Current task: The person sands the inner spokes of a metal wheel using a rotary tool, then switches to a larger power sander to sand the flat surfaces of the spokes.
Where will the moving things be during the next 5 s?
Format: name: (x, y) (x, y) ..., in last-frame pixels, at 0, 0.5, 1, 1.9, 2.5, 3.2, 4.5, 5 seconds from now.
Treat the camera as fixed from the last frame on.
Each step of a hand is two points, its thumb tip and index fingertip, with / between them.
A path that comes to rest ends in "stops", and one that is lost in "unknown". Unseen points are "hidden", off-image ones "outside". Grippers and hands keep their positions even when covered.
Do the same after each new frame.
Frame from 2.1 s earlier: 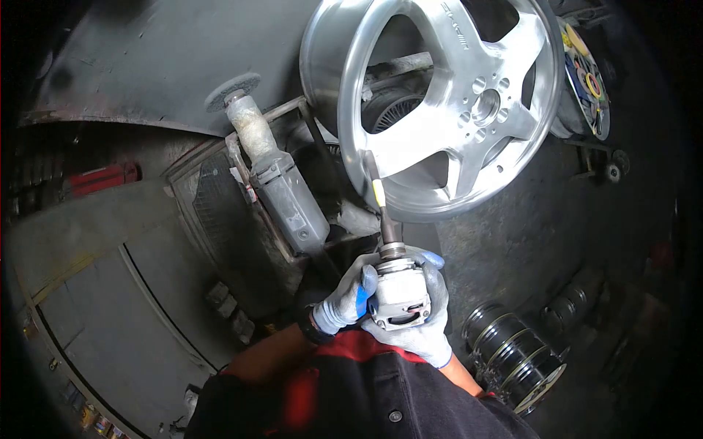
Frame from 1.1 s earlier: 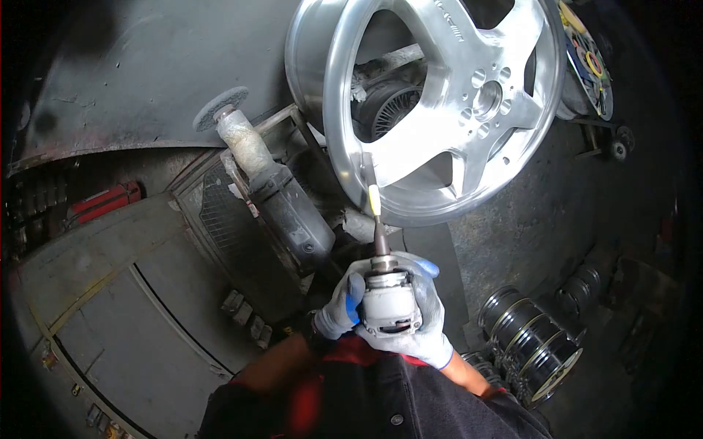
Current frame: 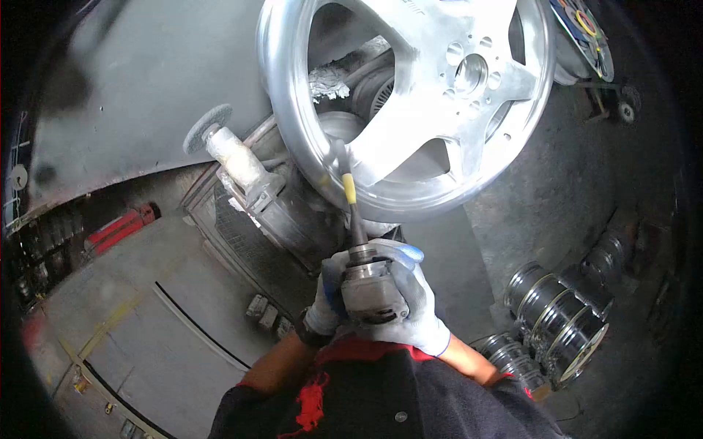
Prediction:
green angle grinder with sanding spindle: (369, 285) (377, 293) (403, 279) (428, 267) (502, 206) (504, 202) (489, 217) (476, 237)
left hand: (309, 254)/(384, 249) (330, 265)/(398, 256) (364, 251)/(405, 245) (373, 240)/(412, 246) (504, 236)/(497, 193) (510, 218)/(501, 186) (491, 241)/(486, 196) (468, 273)/(469, 211)
right hand: (361, 317)/(374, 265) (356, 323)/(372, 273) (371, 314)/(404, 258) (390, 316)/(444, 244) (539, 241)/(519, 195) (537, 239)/(509, 195) (520, 259)/(496, 221) (511, 258)/(501, 219)

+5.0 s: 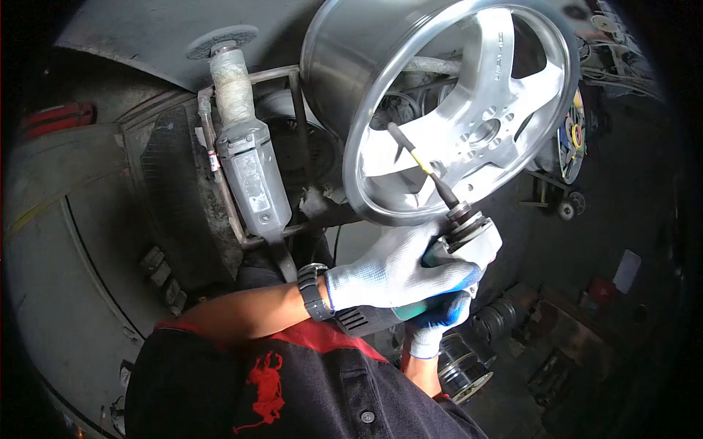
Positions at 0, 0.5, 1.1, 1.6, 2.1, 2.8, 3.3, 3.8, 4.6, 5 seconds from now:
green angle grinder with sanding spindle: (456, 254) (462, 248) (441, 259) (480, 236) (481, 234) (484, 237) (479, 240) (472, 243) (456, 251) (480, 241)
left hand: (468, 276)/(470, 231) (476, 269)/(473, 231) (451, 279)/(442, 241) (490, 249)/(479, 221) (495, 250)/(485, 222) (493, 251)/(478, 224) (492, 255)/(475, 228) (486, 257)/(473, 231) (468, 268)/(461, 238) (492, 256)/(478, 231)
right hand: (471, 279)/(464, 248) (478, 283)/(470, 243) (449, 282)/(453, 248) (491, 263)/(484, 232) (491, 255)/(495, 229) (497, 270)/(487, 231) (491, 267)/(481, 237) (486, 266)/(479, 232) (471, 276)/(472, 235) (491, 267)/(483, 233)

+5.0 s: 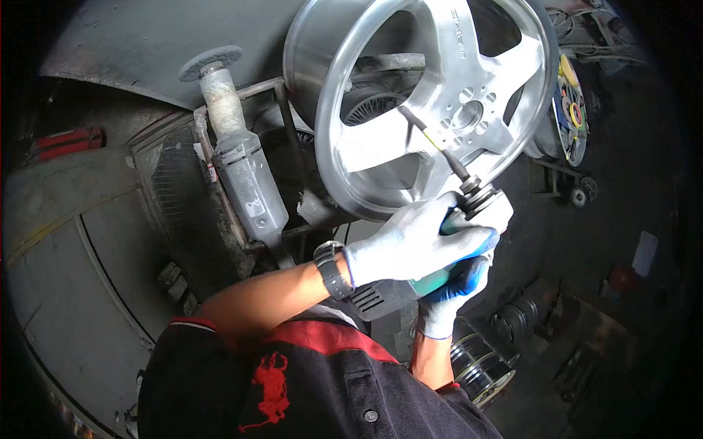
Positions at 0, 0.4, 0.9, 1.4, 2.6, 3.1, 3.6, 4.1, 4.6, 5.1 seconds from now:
green angle grinder with sanding spindle: (468, 225) (447, 240) (454, 230) (440, 245) (444, 249) (430, 256) (426, 258) (424, 257) (416, 262) (422, 257)
left hand: (478, 237)/(464, 214) (461, 253)/(452, 218) (467, 242)/(452, 216) (448, 256)/(437, 229) (453, 262)/(443, 233) (436, 273)/(429, 241) (433, 275)/(429, 237) (428, 275)/(420, 241) (423, 281)/(410, 252) (424, 273)/(415, 241)
right hand: (484, 251)/(475, 217) (468, 264)/(464, 227) (473, 253)/(470, 215) (449, 276)/(458, 227) (464, 273)/(455, 232) (444, 282)/(438, 240) (440, 284)/(441, 241) (446, 283)/(436, 240) (433, 284)/(437, 243) (433, 285)/(439, 242)

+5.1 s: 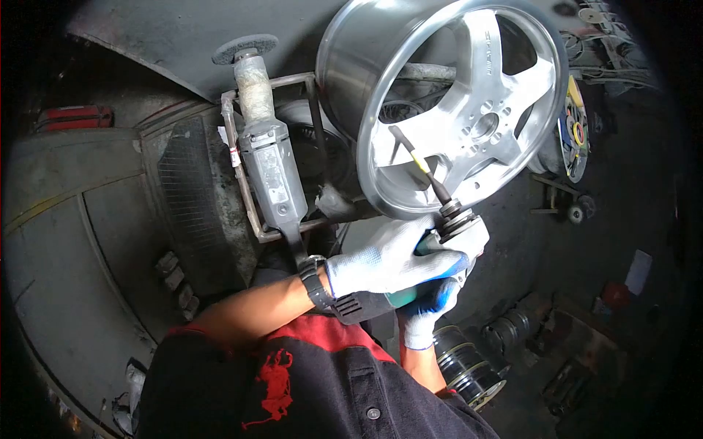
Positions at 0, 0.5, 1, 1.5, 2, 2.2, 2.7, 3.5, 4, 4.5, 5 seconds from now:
green angle grinder with sanding spindle: (446, 247) (440, 246) (450, 242) (441, 245) (447, 242) (440, 242) (440, 241) (444, 236) (455, 228) (447, 231) (440, 233)
left hand: (453, 258)/(441, 231) (450, 260)/(443, 231) (461, 257)/(451, 227) (453, 259)/(449, 228) (454, 255)/(442, 231) (446, 258)/(442, 228) (445, 254)/(441, 224) (447, 248)/(447, 214) (462, 234)/(460, 212) (450, 243)/(449, 219) (435, 244)/(432, 218)
right hand: (455, 273)/(457, 236) (455, 267)/(456, 237) (460, 268)/(460, 234) (452, 270)/(459, 237) (457, 261)/(461, 232) (448, 270)/(460, 231) (448, 273)/(464, 227) (454, 270)/(466, 222) (459, 260)/(477, 221) (454, 258)/(472, 225) (441, 251)/(466, 221)

